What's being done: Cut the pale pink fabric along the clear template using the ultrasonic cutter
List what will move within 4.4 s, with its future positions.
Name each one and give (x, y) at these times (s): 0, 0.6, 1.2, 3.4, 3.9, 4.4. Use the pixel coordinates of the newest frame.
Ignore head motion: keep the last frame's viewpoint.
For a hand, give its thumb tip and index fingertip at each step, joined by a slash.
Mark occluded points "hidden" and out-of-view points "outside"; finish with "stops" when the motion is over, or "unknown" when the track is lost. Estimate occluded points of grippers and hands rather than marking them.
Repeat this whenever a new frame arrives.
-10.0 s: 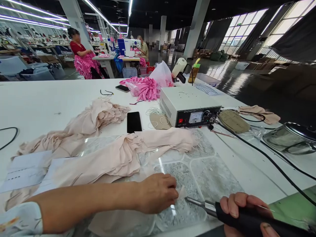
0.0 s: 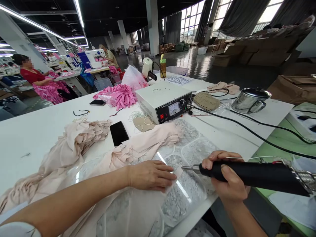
black ultrasonic cutter: (247, 174) (234, 173) (216, 185) hidden (217, 179) (239, 178)
single pale pink fabric piece: (141, 207) (136, 212) (138, 213) (136, 221) (141, 226) (176, 203)
left hand: (167, 193)/(171, 188) (166, 194)/(167, 189) (165, 195)/(164, 193) (167, 195)/(163, 196) (159, 197)/(159, 189) (170, 215)/(173, 196)
right hand: (224, 163)/(221, 159) (224, 167)/(221, 160) (216, 182)/(214, 177) unknown

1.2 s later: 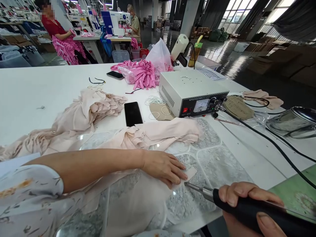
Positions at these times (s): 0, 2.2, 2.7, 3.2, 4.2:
black ultrasonic cutter: (259, 213) hidden (267, 208) (283, 210) (293, 203)
single pale pink fabric piece: (141, 196) (137, 203) (143, 211) (184, 202) (187, 207)
left hand: (171, 189)/(170, 186) (173, 190)/(170, 190) (166, 190)/(167, 183) (176, 212)/(182, 194) (178, 214)/(183, 199)

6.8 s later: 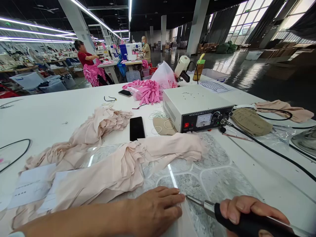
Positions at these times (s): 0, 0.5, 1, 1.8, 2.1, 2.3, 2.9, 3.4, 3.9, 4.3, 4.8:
single pale pink fabric piece: (180, 227) (181, 227) (182, 228) (187, 235) outside outside outside outside outside stops
left hand: (175, 223)/(180, 216) (175, 223)/(181, 215) (175, 221)/(183, 213) (180, 223)/(190, 210) (186, 229)/(193, 214) (186, 234)/(193, 220) (182, 228)/(190, 218) (187, 236)/(195, 223) (186, 234)/(196, 223) stops

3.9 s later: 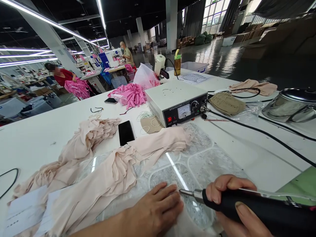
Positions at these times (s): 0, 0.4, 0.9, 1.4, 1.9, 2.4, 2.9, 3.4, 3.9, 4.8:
black ultrasonic cutter: (257, 209) (259, 208) (264, 209) (285, 222) (288, 223) (279, 221) (275, 221) (269, 226) (272, 219) (276, 221)
single pale pink fabric piece: (184, 226) (184, 226) (184, 227) (185, 228) (185, 228) (185, 227) (184, 229) (172, 211) stops
left hand: (177, 218)/(185, 207) (177, 218)/(184, 206) (177, 217)/(185, 207) (178, 219)/(183, 207) (176, 219)/(183, 208) (176, 218)/(183, 208) (177, 220)/(184, 208) (168, 202)/(175, 196) (172, 206)/(179, 200) (178, 197)/(176, 201)
right hand: (241, 193)/(234, 191) (236, 194)/(230, 191) (237, 194)/(232, 191) (251, 204)/(243, 198) (252, 202)/(243, 196) (251, 203)/(242, 197) (241, 202)/(238, 201) (258, 209)/(251, 203) (243, 200)/(237, 195) (245, 200)/(238, 192)

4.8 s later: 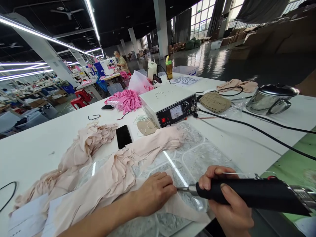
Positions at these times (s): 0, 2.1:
black ultrasonic cutter: (247, 194) (247, 181)
single pale pink fabric piece: (170, 204) (164, 208)
right hand: (225, 181)/(219, 175) (221, 177)/(219, 163)

